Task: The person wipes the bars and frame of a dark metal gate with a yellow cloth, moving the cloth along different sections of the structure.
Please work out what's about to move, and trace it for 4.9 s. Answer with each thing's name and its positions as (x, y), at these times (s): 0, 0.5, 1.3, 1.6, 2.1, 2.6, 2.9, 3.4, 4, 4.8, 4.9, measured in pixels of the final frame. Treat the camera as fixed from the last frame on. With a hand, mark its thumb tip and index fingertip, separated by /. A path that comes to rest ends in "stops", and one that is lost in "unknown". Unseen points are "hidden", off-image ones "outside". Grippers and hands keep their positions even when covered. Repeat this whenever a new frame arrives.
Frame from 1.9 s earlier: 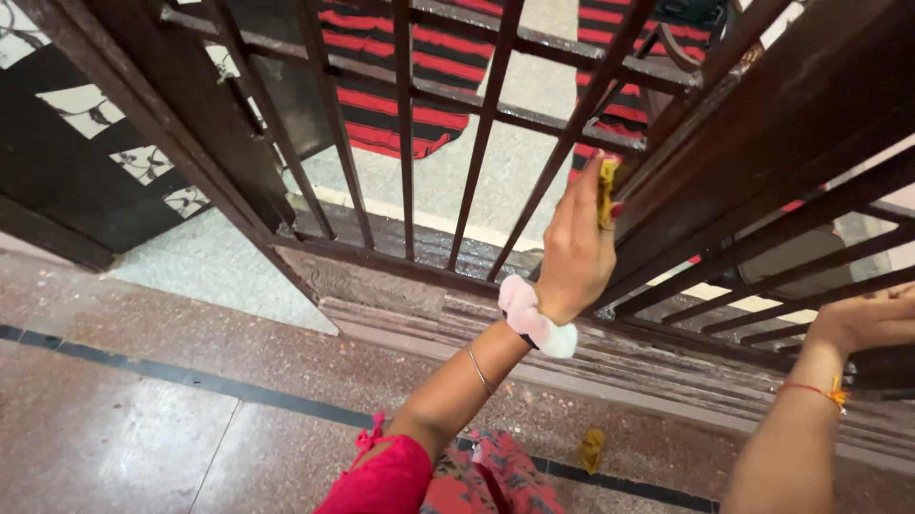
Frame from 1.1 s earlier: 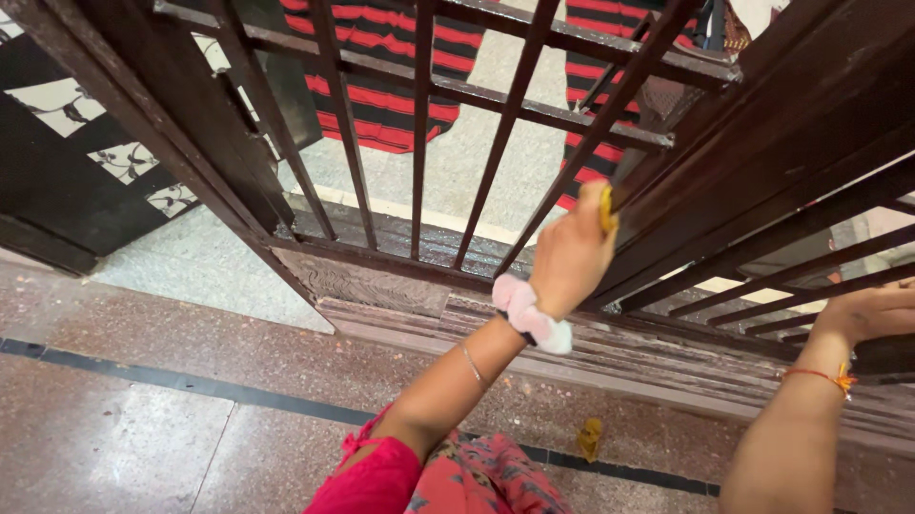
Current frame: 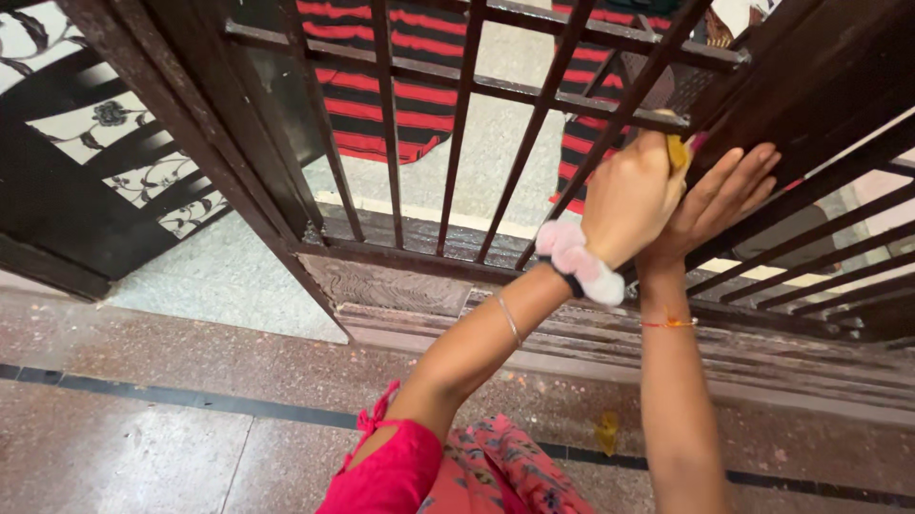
yellow cloth: (678, 151) (661, 154) (569, 263) (562, 205) (597, 144) (605, 138) (571, 180) (583, 168) (529, 248) (504, 181) (520, 159)
left hand: (685, 172)/(658, 140) (674, 167)/(654, 137) (563, 265)/(556, 252) (590, 221)/(554, 174) (616, 157)/(575, 123) (611, 153)/(589, 116) (592, 176)/(572, 155) (608, 163)/(585, 162) (545, 245)/(527, 247) (509, 198)/(485, 158) (523, 179)/(493, 136)
right hand: (670, 172)/(735, 146) (673, 175)/(735, 151) (680, 194)/(708, 153) (680, 195)/(698, 155) (680, 195)/(674, 159) (677, 198)/(667, 167) (679, 197)/(669, 170) (676, 203)/(667, 177) stops

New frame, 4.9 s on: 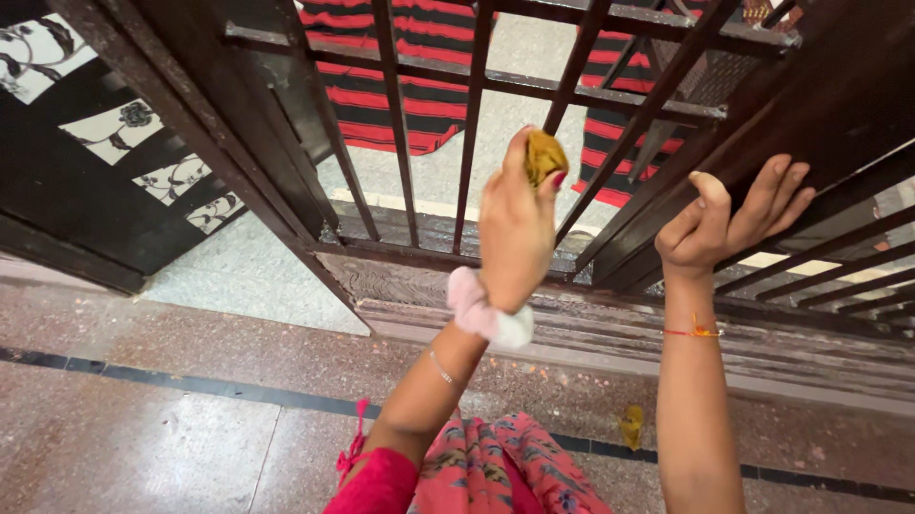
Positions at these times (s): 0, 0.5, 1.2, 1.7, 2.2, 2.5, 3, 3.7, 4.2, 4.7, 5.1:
yellow cloth: (545, 156) (542, 143) (530, 182) (509, 237) (441, 214) (477, 142) (486, 118) (476, 156) (470, 178) (461, 239) (390, 206)
left hand: (548, 176)/(518, 133) (558, 151)/(535, 139) (546, 182)/(530, 176) (516, 248)/(500, 227) (446, 222)/(432, 191) (488, 148)/(469, 130) (492, 119)/(482, 106) (487, 161)/(473, 151) (482, 180)/(475, 177) (468, 244)/(460, 233) (392, 205)/(388, 197)

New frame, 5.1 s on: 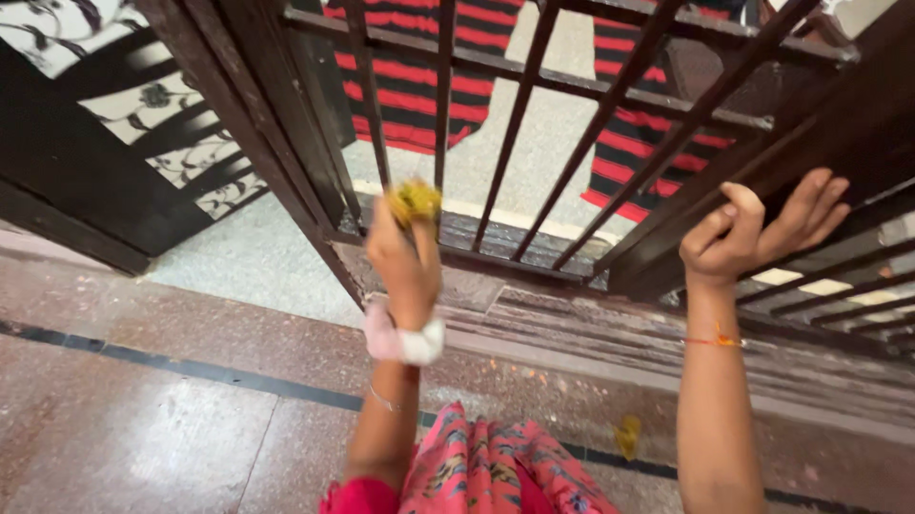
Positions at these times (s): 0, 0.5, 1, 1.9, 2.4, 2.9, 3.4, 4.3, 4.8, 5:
yellow cloth: (415, 203) (441, 152) (442, 159) (442, 181) (441, 223) (415, 252) (400, 251) (358, 102) (361, 150) (354, 119)
left hand: (417, 202)/(412, 193) (445, 159)/(438, 137) (449, 160)/(442, 153) (449, 181)/(443, 179) (446, 225)/(436, 225) (413, 253)/(414, 247) (381, 255)/(386, 226) (360, 102)/(332, 68) (377, 144)/(366, 131) (365, 117)/(350, 98)

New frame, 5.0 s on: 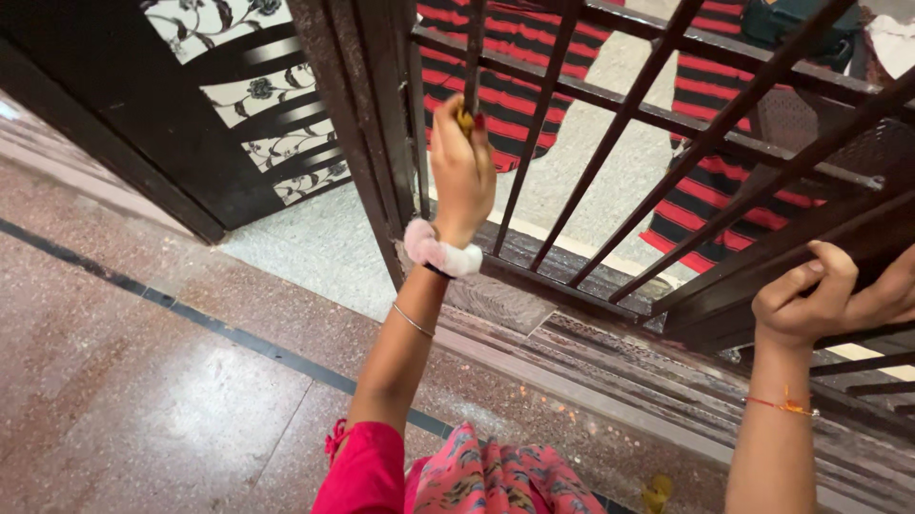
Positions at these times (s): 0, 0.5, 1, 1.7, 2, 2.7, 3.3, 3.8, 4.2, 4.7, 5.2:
yellow cloth: (466, 121) (461, 142) (455, 183) (463, 135) (461, 172) (462, 223) (464, 157) (461, 218) (402, 177) (417, 96) (421, 178)
left hand: (477, 121)/(466, 102) (478, 132)/(476, 136) (470, 185)/(462, 176) (484, 125)/(474, 133) (476, 166)/(465, 169) (475, 218)/(463, 208) (484, 148)/(471, 154) (476, 213)/(465, 212) (423, 170)/(415, 161) (435, 86)/(418, 85) (432, 170)/(420, 164)

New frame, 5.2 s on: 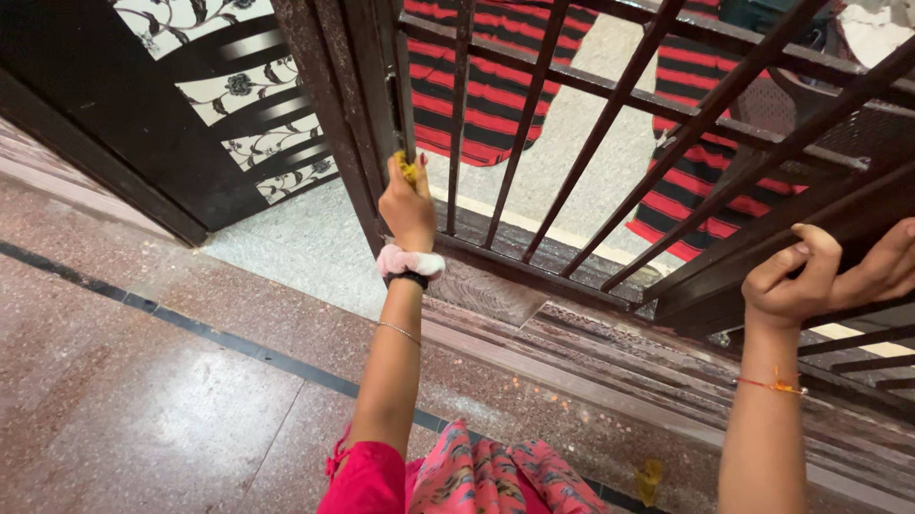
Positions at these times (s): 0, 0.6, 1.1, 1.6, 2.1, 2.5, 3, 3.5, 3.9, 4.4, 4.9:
yellow cloth: (407, 168) (344, 169) (347, 161) (349, 155) (401, 225) (488, 264) (497, 268) hidden hidden hidden hidden
left hand: (418, 161)/(406, 155) (355, 171)/(336, 149) unknown
right hand: (808, 248)/(805, 234) (836, 267)/(831, 246) (847, 286)/(836, 262) (846, 284)/(818, 258) (822, 270)/(816, 250) (814, 259)/(807, 241) (809, 257)/(805, 241) (811, 260)/(807, 244) (819, 262)/(808, 248) (831, 266)/(822, 250) (833, 265)/(822, 250)

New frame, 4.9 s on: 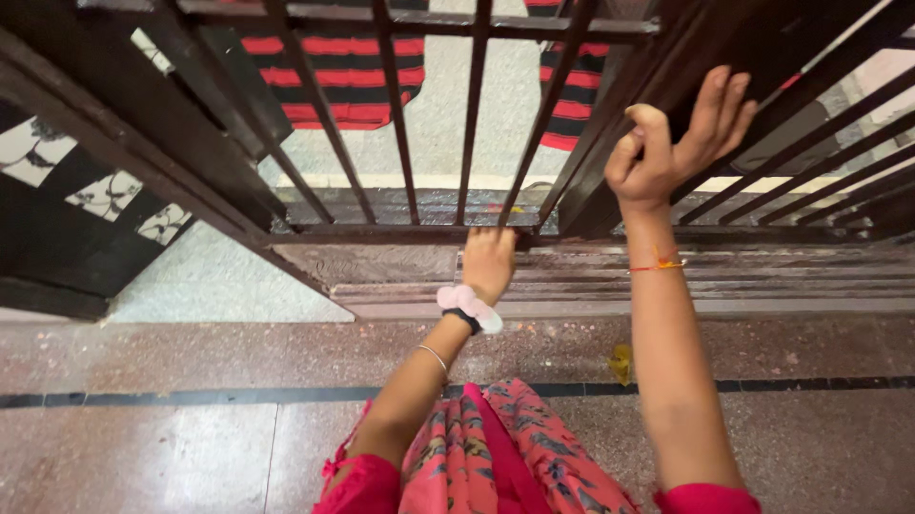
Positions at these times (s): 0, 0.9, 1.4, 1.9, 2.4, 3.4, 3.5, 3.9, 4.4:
yellow cloth: hidden (331, 228) (416, 233) (497, 238) (519, 242) (625, 81) (624, 85) (604, 119) (564, 179)
left hand: (510, 241)/(508, 230) (334, 239)/(321, 227) (326, 240)/(318, 234) (493, 242)/(492, 243) (509, 249)/(515, 237) (637, 115)/(666, 68) (630, 117)/(666, 68) (612, 154)/(636, 112) (568, 206)/(589, 174)
right hand: (645, 123)/(637, 112) (637, 130)/(635, 118) (621, 142)/(618, 137) (620, 146)/(614, 139) (622, 143)/(618, 135) (621, 125)/(680, 103) (619, 130)/(671, 107) (627, 161)/(637, 145) (618, 163)/(633, 143)

